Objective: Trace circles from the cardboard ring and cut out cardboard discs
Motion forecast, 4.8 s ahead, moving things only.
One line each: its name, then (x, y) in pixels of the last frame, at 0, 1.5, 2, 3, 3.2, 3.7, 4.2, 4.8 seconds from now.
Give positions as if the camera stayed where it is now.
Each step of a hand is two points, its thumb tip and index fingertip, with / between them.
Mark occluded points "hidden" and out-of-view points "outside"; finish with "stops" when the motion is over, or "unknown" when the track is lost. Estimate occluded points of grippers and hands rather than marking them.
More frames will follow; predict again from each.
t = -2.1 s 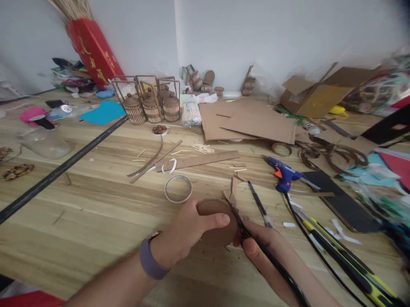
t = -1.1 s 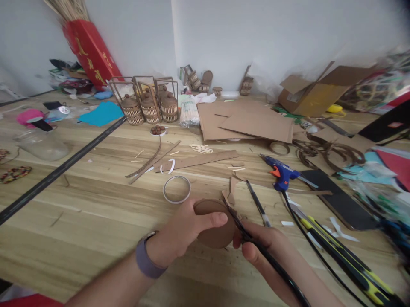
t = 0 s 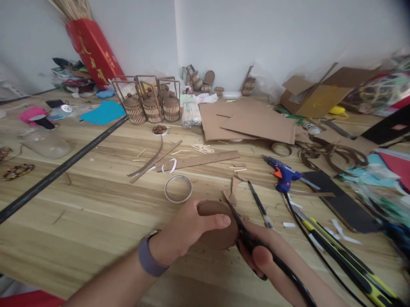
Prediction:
brown cardboard disc: (217, 225) (218, 225) (218, 225) (217, 222) (219, 216) (216, 216) (216, 218) (203, 200)
left hand: (235, 221)/(236, 214) (234, 221)/(234, 212) (234, 224)/(234, 220) (232, 217)/(229, 209) (232, 210)/(232, 202) (230, 214)/(220, 197) (232, 215)/(224, 203) (215, 190)/(210, 189)
right hand: (257, 253)/(243, 261) (256, 258)/(240, 255) (250, 252)/(241, 257) (245, 245)/(239, 254) (248, 242)/(241, 249) (248, 244)/(230, 239) (249, 246)/(236, 244) (248, 245)/(230, 237)

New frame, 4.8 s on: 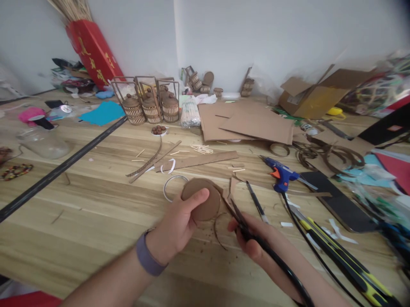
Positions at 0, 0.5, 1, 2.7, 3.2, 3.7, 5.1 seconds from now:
brown cardboard disc: (201, 200) (202, 201) (211, 213) (216, 222) stops
left hand: (212, 190)/(208, 189) (213, 192)/(204, 187) (225, 206)/(214, 197) (232, 217)/(224, 203) (232, 217)/(226, 203) (232, 217)/(226, 204) (231, 213)/(226, 202)
right hand: (244, 244)/(228, 237) (237, 236)/(235, 248) (238, 233)/(235, 246) (245, 239)/(235, 250) (243, 236)/(233, 251) (241, 238)/(235, 250) (240, 241)/(221, 238)

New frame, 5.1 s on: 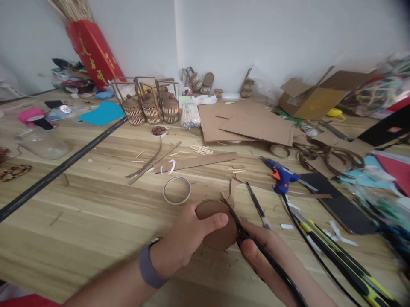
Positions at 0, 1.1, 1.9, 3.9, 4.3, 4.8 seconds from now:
brown cardboard disc: (217, 224) (210, 213) (221, 235) (217, 229) stops
black scissors: (245, 235) (265, 222) (258, 227) (244, 235) stops
left hand: (231, 216)/(226, 204) (220, 201)/(214, 194) (238, 225)/(233, 217) (231, 220)/(227, 212) stops
right hand: (240, 244)/(221, 240) (241, 219)/(238, 221) (238, 222)/(236, 226) (239, 242)/(232, 259) (238, 245)/(229, 258) (239, 245)/(239, 260)

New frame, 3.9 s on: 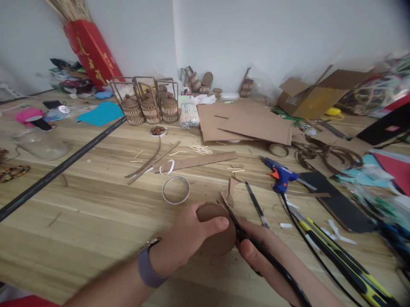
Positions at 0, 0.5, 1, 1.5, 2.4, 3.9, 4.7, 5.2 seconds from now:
left hand: (230, 220)/(226, 211) (230, 220)/(224, 211) (231, 220)/(227, 211) (231, 220)/(228, 209) (232, 217)/(231, 209) (228, 210)/(224, 201) (232, 216)/(231, 208) (231, 217)/(228, 210)

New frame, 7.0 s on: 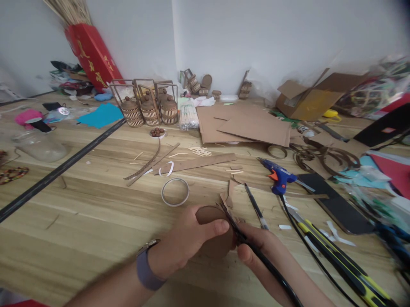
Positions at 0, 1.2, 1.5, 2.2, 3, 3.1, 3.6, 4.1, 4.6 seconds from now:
left hand: (233, 224)/(230, 216) (230, 216)/(227, 210) (231, 220)/(228, 214) (232, 221)/(227, 215) (231, 221)/(228, 221) (231, 222)/(227, 222) (232, 222)/(226, 222) (231, 223)/(228, 219) (234, 228)/(235, 223)
right hand: (237, 251)/(234, 256) (239, 254)/(231, 249) (238, 252)/(232, 250) (238, 250)/(233, 254) (241, 260)/(234, 252) (239, 259)/(235, 253) (240, 256)/(239, 258) (242, 260)/(240, 259) (247, 269)/(230, 253)

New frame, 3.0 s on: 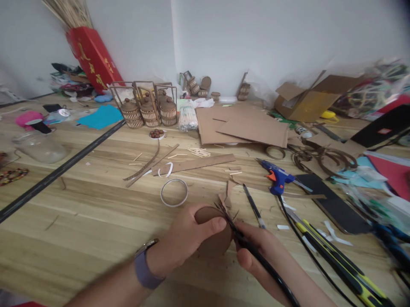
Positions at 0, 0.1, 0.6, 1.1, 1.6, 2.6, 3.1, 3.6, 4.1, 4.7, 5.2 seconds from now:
brown cardboard disc: (212, 231) (212, 231) (211, 232) (210, 232) (212, 235) (209, 236) (210, 238) (208, 239) (212, 231) (214, 225) (213, 229)
black scissors: (242, 240) (242, 240) (242, 240) (243, 241) (243, 243) (241, 242) (240, 245) (239, 245) (244, 232) (247, 232) (247, 238)
left hand: (229, 221)/(226, 221) (229, 221)/(225, 221) (230, 221)/(225, 221) (229, 222)/(226, 219) (232, 228)/(233, 223) (231, 232)/(229, 230) (233, 239)/(231, 235) (232, 241)/(229, 239) (223, 227)/(224, 222) (227, 219)/(223, 214) (225, 225)/(223, 221)
right hand: (238, 259)/(232, 252) (236, 257)/(233, 252) (237, 255)/(237, 257) (238, 258)/(238, 259) (243, 267)/(228, 253) (238, 259)/(238, 262) (243, 266)/(232, 260) (239, 266)/(235, 265) (230, 236)/(233, 249) (224, 236)/(228, 236) (224, 260)/(227, 234)

